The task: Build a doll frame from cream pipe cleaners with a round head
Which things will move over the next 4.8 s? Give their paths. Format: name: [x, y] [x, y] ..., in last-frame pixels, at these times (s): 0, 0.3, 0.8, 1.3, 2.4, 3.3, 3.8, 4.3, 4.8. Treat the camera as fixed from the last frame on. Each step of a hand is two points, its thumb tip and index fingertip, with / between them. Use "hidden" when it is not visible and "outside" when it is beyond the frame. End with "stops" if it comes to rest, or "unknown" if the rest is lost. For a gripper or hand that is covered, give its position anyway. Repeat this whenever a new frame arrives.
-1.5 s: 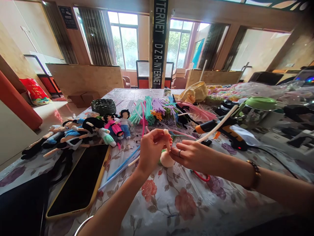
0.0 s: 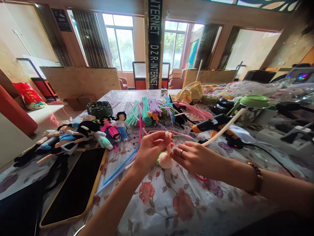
right hand: [179, 156]/[172, 154] [178, 157]/[170, 155] [178, 157]/[170, 155] [177, 157]/[170, 156] [176, 155]/[171, 155] [180, 147]/[179, 153] [180, 141]/[181, 145] [179, 137]/[177, 140] [174, 143]/[171, 144]

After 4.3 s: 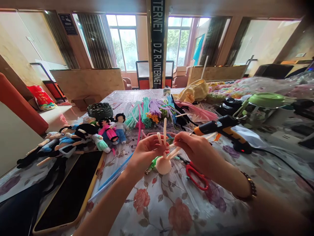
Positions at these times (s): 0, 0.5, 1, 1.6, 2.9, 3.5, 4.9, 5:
left hand: [172, 147]/[169, 140] [169, 146]/[167, 146] [168, 143]/[168, 143] [167, 146]/[164, 144] [167, 144]/[165, 145] [169, 144]/[165, 146] [172, 145]/[171, 148] [171, 144]/[170, 148]
right hand: [177, 142]/[176, 145] [171, 149]/[168, 150] [174, 147]/[166, 148] [174, 147]/[167, 147] [167, 149]/[165, 150] stops

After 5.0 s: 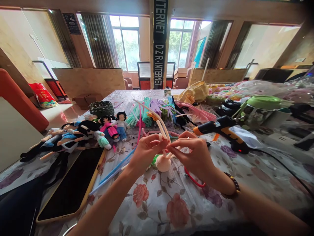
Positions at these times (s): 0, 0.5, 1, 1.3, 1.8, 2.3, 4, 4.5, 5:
left hand: [170, 140]/[169, 144] [167, 139]/[167, 143] [169, 140]/[167, 146] [170, 144]/[170, 143] [167, 151]/[168, 147] [165, 151]/[166, 147] [167, 165]/[167, 153] stops
right hand: [169, 147]/[166, 148] [172, 140]/[165, 141] [177, 145]/[169, 150] [174, 149]/[169, 154] [172, 154]/[169, 159] [169, 157]/[167, 161] [171, 156]/[170, 161] [173, 154]/[175, 162] unknown

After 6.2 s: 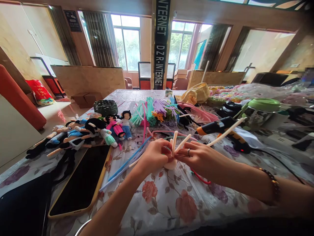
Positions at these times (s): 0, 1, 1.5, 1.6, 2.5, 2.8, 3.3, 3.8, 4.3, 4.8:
left hand: [172, 159]/[175, 155] [179, 144]/[181, 143] [181, 140]/[183, 137] [180, 139]/[183, 136] [181, 139]/[180, 136] [181, 139]/[179, 138] [179, 137]/[177, 137] [180, 140]/[177, 137] [181, 141]/[176, 139] [180, 141]/[177, 140]
right hand: [185, 159]/[177, 163] [181, 159]/[173, 158] [181, 159]/[171, 158] [181, 158]/[172, 158] [179, 151]/[180, 158] [183, 149]/[181, 156] [182, 152]/[177, 156] [176, 150]/[179, 154] [180, 148]/[177, 153] [179, 152]/[171, 153]

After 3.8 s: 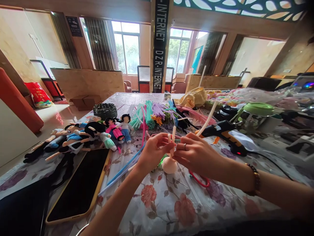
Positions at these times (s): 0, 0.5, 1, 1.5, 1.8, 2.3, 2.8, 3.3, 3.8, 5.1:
left hand: [179, 143]/[175, 140] [179, 144]/[174, 143] [179, 145]/[176, 143] [179, 148]/[179, 144] [177, 148]/[178, 143] [177, 148]/[178, 145] [177, 147]/[176, 144] [177, 146]/[175, 143] [179, 145]/[176, 142] [176, 155]/[175, 148]
right hand: [175, 153]/[178, 158] [179, 152]/[176, 156] [177, 155]/[171, 156] [184, 158]/[178, 161] [182, 157]/[178, 161] [178, 155]/[179, 161] [178, 163]/[174, 157] [176, 167]/[172, 162] [175, 166]/[170, 157] [179, 163]/[173, 160]

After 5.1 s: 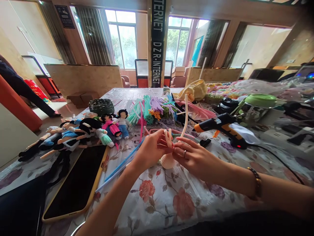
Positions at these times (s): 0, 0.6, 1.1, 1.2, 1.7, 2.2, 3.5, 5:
left hand: [174, 150]/[172, 143] [174, 151]/[172, 145] [172, 148]/[169, 142] [172, 148]/[169, 141] [176, 141]/[178, 143] [174, 140]/[175, 143] [175, 155]/[172, 141] [169, 156]/[174, 150]
right hand: [177, 158]/[171, 155] [178, 152]/[178, 159] [175, 151]/[174, 159] [176, 152]/[174, 157] [173, 152]/[171, 155] [174, 152]/[174, 157] [172, 152]/[170, 155] [189, 138]/[183, 138]

